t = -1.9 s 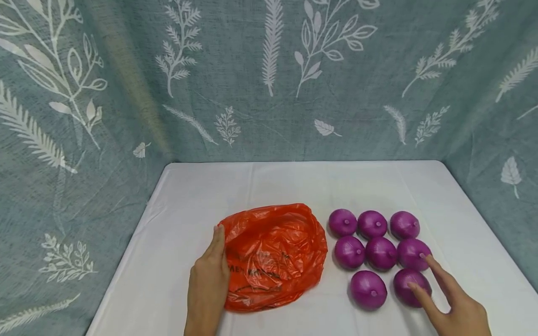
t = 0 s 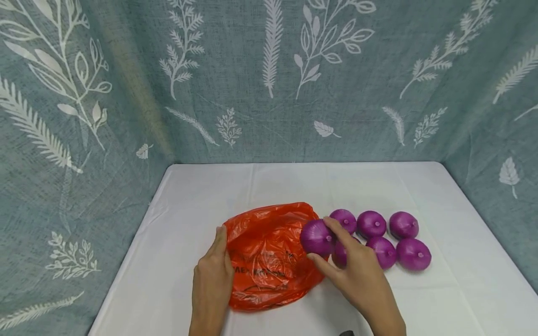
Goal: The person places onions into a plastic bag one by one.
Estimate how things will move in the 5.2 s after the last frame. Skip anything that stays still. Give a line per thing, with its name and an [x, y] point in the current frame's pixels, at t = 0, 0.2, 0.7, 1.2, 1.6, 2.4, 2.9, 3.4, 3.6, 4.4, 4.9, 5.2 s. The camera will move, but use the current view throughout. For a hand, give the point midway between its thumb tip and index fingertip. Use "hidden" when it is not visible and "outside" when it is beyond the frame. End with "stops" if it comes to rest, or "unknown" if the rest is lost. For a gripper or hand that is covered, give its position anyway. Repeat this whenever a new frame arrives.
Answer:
purple onion: [317, 239] [301, 234] [275, 236] [261, 236] [254, 236] [247, 238] stops
right hand: [304, 235] [287, 232] [261, 231] [249, 233] [243, 232] [238, 234] [264, 227] [348, 208] [385, 214] [404, 246] [400, 250] [401, 251]

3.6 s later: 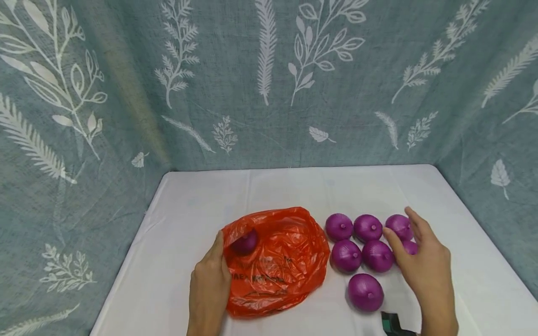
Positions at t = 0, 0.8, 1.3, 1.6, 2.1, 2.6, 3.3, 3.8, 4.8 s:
purple onion: [409, 249] [409, 249] [412, 256] [413, 257] [420, 248] [392, 225] [313, 222] [285, 235] [273, 235]
right hand: [381, 217] [401, 248] [397, 253] [398, 254] [406, 245] [378, 223] [302, 222] [274, 232] [262, 233]

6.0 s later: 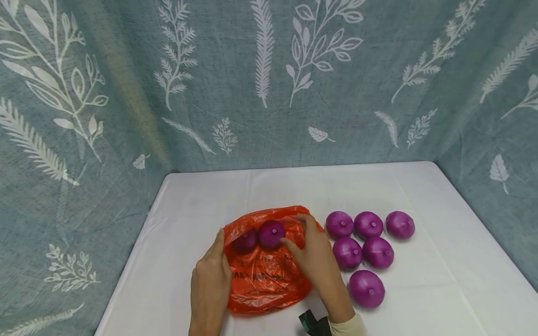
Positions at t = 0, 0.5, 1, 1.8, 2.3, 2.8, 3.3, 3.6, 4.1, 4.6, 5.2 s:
purple onion: [400, 225] [400, 225] [400, 225] [400, 225] [400, 225] [400, 224] [404, 223] [405, 215] [390, 203] [349, 212] [307, 225]
right hand: [279, 225] [312, 213] [358, 199] [396, 213] [390, 221] [386, 222] [389, 221] [391, 214] [378, 201] [336, 210] [295, 223]

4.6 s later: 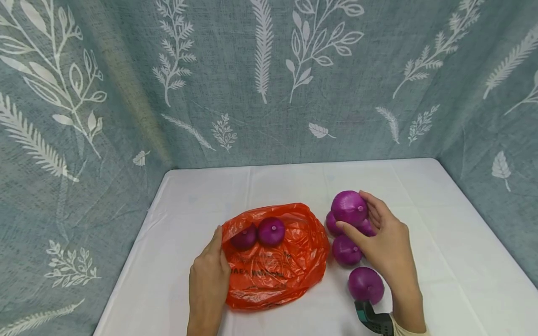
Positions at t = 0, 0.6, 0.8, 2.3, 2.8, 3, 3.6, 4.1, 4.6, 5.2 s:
purple onion: [349, 209] [306, 222] [303, 225] [291, 229] stops
right hand: [336, 207] [295, 220] [291, 221] [284, 226] [286, 222] [290, 219] [322, 211] [359, 216] [357, 244] [346, 276]

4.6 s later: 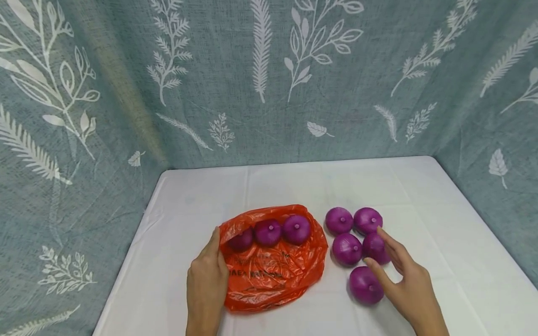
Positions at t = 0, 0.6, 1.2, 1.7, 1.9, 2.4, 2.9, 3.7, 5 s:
purple onion: [365, 286] [365, 286] [366, 287] [349, 271] [334, 259] [283, 250] [259, 258] [237, 264] [234, 265]
right hand: [357, 243] [347, 274] [346, 281] [334, 265] [319, 253] [268, 245] [244, 253] [223, 258] [221, 258]

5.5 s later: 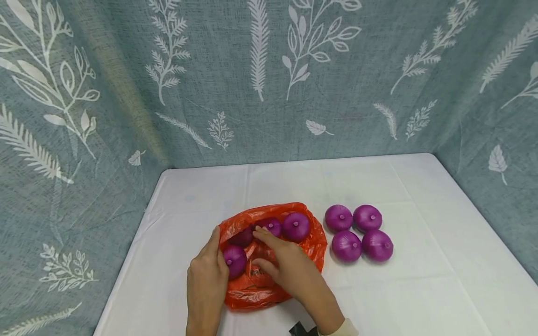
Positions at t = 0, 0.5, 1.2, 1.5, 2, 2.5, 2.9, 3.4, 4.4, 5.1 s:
purple onion: [377, 245] [377, 245] [377, 245] [377, 245] [379, 245] [380, 245] [383, 238] [354, 222] [268, 241] [258, 254]
right hand: [243, 244] [288, 218] [364, 221] [369, 232] [363, 242] [365, 243] [368, 235] [339, 221] [256, 239] [248, 249]

